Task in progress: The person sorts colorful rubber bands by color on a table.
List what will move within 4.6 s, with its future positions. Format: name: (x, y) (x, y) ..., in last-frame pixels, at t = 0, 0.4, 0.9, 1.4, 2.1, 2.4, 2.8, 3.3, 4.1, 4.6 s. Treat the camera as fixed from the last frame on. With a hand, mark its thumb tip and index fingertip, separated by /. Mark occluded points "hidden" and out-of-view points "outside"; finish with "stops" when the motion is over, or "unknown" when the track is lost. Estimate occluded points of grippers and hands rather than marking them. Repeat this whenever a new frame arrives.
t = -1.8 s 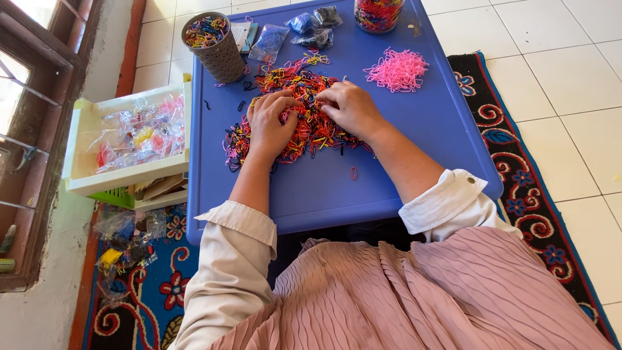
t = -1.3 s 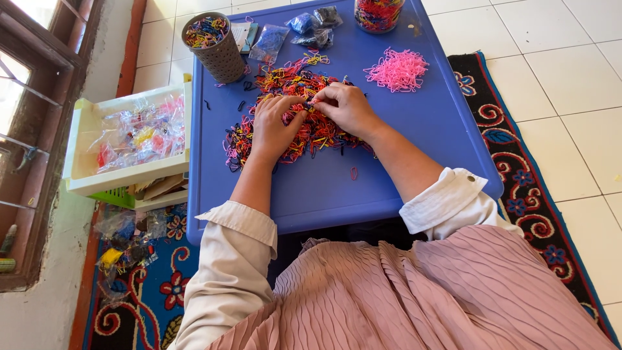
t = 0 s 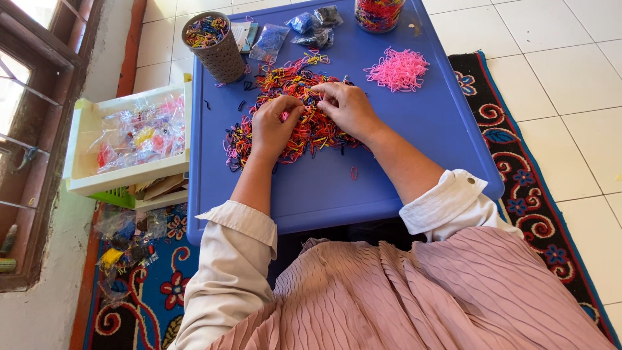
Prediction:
left hand: (302, 106)/(302, 105) (301, 104)/(300, 103) (304, 106)/(303, 105) (303, 107)/(304, 102) (284, 100)/(293, 95) (285, 98)/(289, 92) (291, 101)/(288, 91) (294, 112)/(292, 106) (303, 109)/(303, 100) (297, 117)/(300, 104)
right hand: (319, 103)/(310, 90) (310, 113)/(303, 105) (313, 107)/(302, 102) (317, 99)/(312, 92) (383, 50)/(375, 47) (319, 88)/(336, 72) (300, 109)/(299, 94) (329, 93)/(326, 91) (320, 105)/(318, 102) (311, 111)/(311, 110)

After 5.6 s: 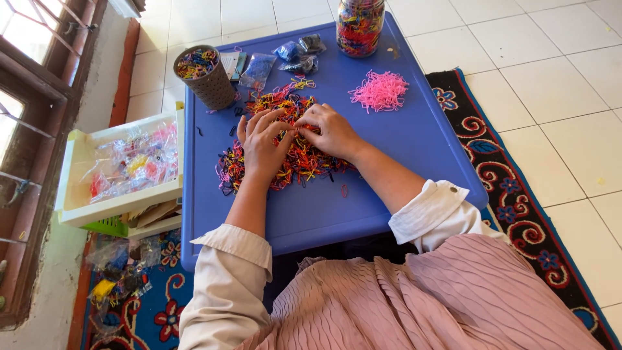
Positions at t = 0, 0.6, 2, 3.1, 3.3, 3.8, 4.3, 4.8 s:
pinch of pink rubber bands: hidden hidden (294, 126) (295, 126) (303, 112) (361, 80) (389, 74) hidden
left hand: (293, 132)/(291, 130) (294, 131)/(291, 130) (289, 126)/(286, 127) (295, 129)/(291, 129) (293, 131)/(289, 125) (293, 134)/(288, 121) (293, 134)/(288, 121) (266, 118)/(268, 115)
right hand: (298, 129)/(295, 126) (296, 129)/(295, 128) (300, 125)/(296, 121) (300, 124)/(295, 123) (308, 113)/(302, 110) (367, 81)/(363, 79) (394, 71)/(387, 74) (319, 160)/(333, 173)

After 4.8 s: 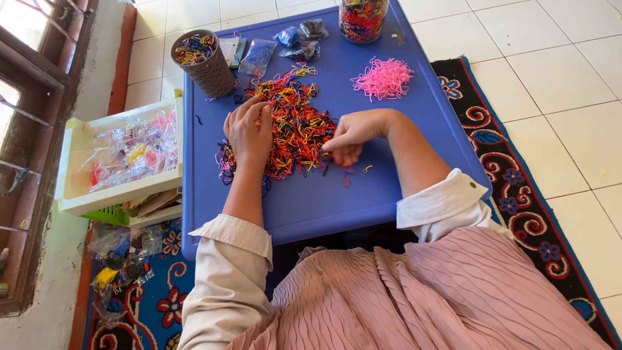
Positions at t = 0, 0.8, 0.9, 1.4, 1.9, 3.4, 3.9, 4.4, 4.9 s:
left hand: (267, 107)/(270, 104) (272, 110)/(274, 107) (276, 112)/(278, 109) (289, 137)/(286, 135) (298, 134)/(295, 131) (299, 122)/(300, 118) (300, 124)/(301, 115) (309, 126)/(306, 117) (303, 123)/(302, 117)
right hand: (321, 151)/(336, 164) (298, 136)/(298, 144) (306, 111)/(304, 117) (315, 131)/(316, 125) (316, 119)/(315, 115) (312, 120)/(305, 107) (309, 126)/(299, 109) stops

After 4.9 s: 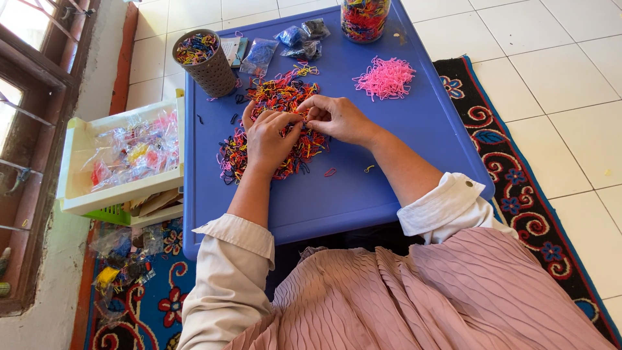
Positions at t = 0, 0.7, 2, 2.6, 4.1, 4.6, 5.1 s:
left hand: (303, 123)/(302, 118) (298, 119)/(299, 117) (285, 116)/(287, 112) (297, 123)/(298, 117) (300, 120)/(296, 119) stops
right hand: (307, 126)/(297, 112) (307, 118)/(303, 109) (337, 107)/(335, 104) (321, 111)/(323, 107) (310, 116)/(308, 116) (309, 118)/(308, 115) (306, 112)/(306, 110)

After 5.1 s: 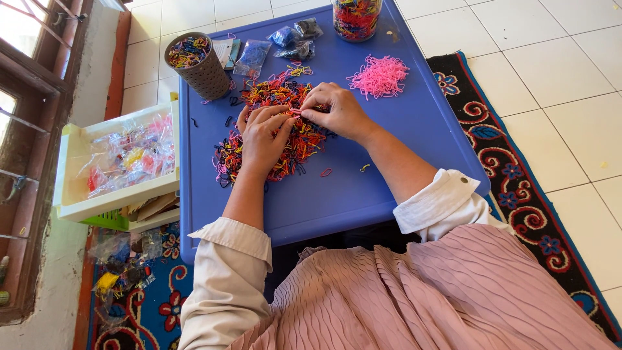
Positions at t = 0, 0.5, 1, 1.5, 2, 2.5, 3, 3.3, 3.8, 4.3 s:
pinch of pink rubber bands: (295, 112) (291, 116) (371, 73) hidden hidden hidden hidden hidden hidden hidden
left hand: (295, 118)/(293, 119) (294, 118)/(291, 121) (275, 112)/(279, 111) (272, 113)/(275, 109) (268, 113)/(273, 111) (266, 113)/(270, 110) (259, 111)/(261, 108) (257, 108)/(239, 105) (248, 104)/(275, 87) (241, 104)/(271, 88)
right hand: (302, 113)/(301, 111) (295, 123)/(296, 119) (371, 70)/(369, 75) (319, 124)/(315, 120) (320, 118)/(320, 118) (317, 113)/(316, 112) (351, 79)/(345, 81) (327, 101)/(329, 95) (319, 117)/(303, 102) (280, 152)/(283, 143)

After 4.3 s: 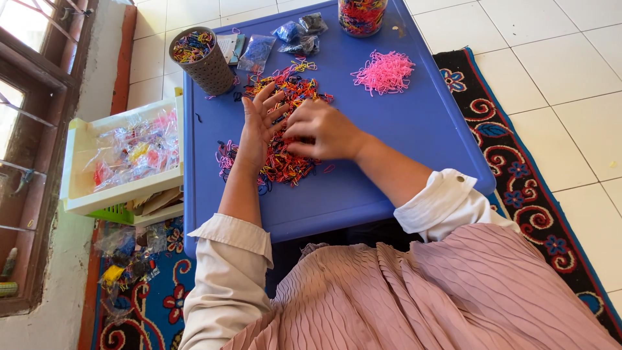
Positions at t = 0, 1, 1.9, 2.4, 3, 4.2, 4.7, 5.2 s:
pile of multicolored rubber bands: (284, 131) (296, 121) (295, 128) stops
left hand: (245, 100)/(275, 84) (242, 99)/(264, 89) (262, 99)/(271, 95) (287, 112)/(279, 101) (284, 111)/(279, 97) (295, 115)/(292, 115) (295, 120)/(295, 118) (294, 121)/(295, 119)
right hand: (284, 149)/(286, 140) (324, 86)/(317, 79) (307, 98)/(322, 86) (338, 73)/(346, 65) (327, 137)/(324, 129) (326, 112)/(326, 110) (324, 122)/(318, 113) (323, 115)/(322, 113)

